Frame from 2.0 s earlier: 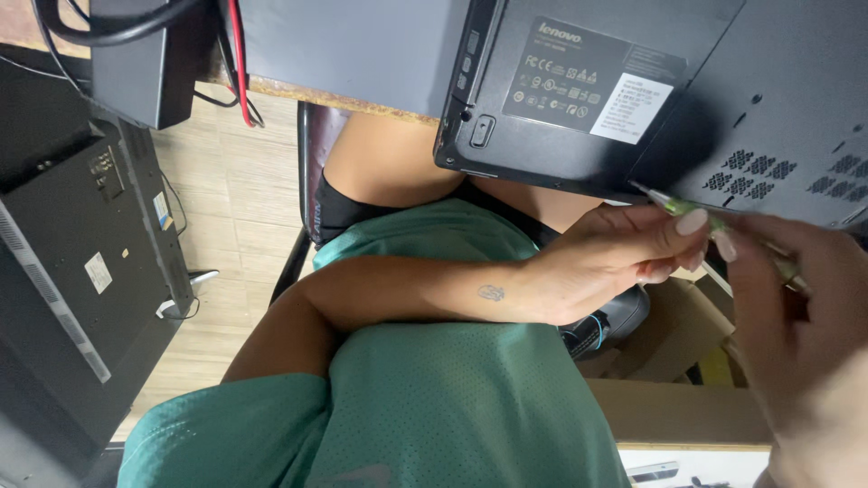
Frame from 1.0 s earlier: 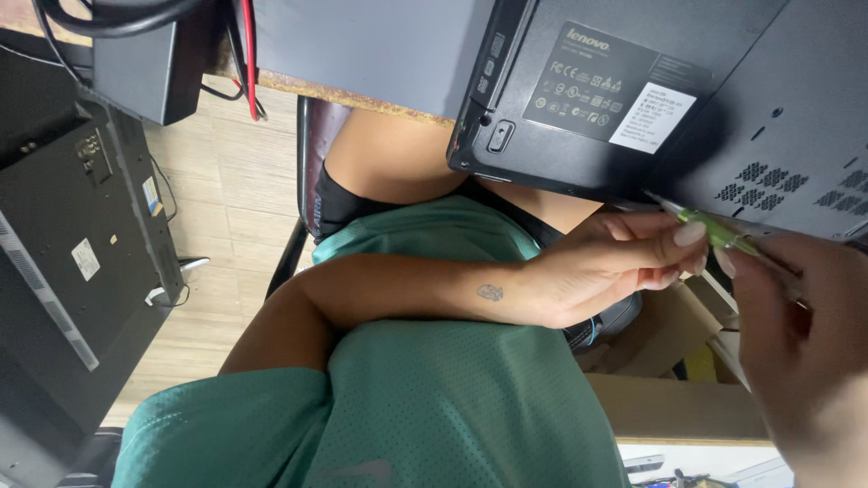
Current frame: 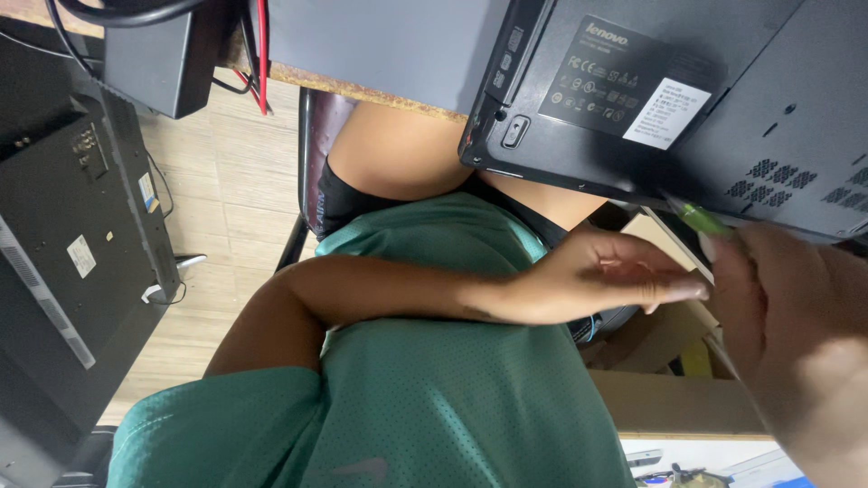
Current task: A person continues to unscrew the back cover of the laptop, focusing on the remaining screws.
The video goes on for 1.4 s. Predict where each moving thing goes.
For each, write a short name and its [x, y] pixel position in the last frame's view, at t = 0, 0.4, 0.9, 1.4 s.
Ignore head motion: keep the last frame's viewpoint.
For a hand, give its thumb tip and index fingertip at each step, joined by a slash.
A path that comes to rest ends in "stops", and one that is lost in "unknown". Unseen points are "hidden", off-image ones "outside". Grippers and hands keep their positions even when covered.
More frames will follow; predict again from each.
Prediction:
green precision screwdriver: [726, 235] [737, 243] [724, 239] [745, 238]
left hand: [675, 301]/[701, 285] [638, 249]/[632, 246] [657, 214]/[668, 197] [719, 227]/[712, 207]

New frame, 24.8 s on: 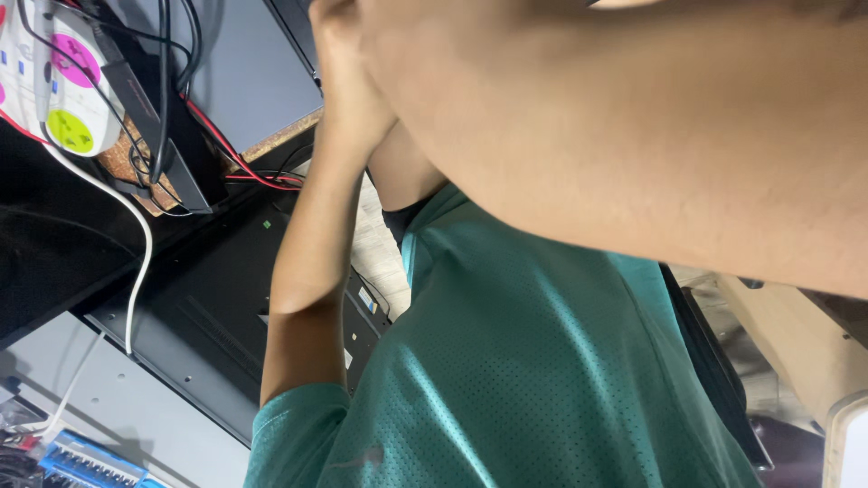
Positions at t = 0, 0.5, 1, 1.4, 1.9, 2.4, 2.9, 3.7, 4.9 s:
left hand: [424, 32]/[402, 38] [401, 36]/[388, 23] [475, 11]/[471, 9] outside/[467, 13] outside outside/[431, 13] outside/[436, 16] outside outside

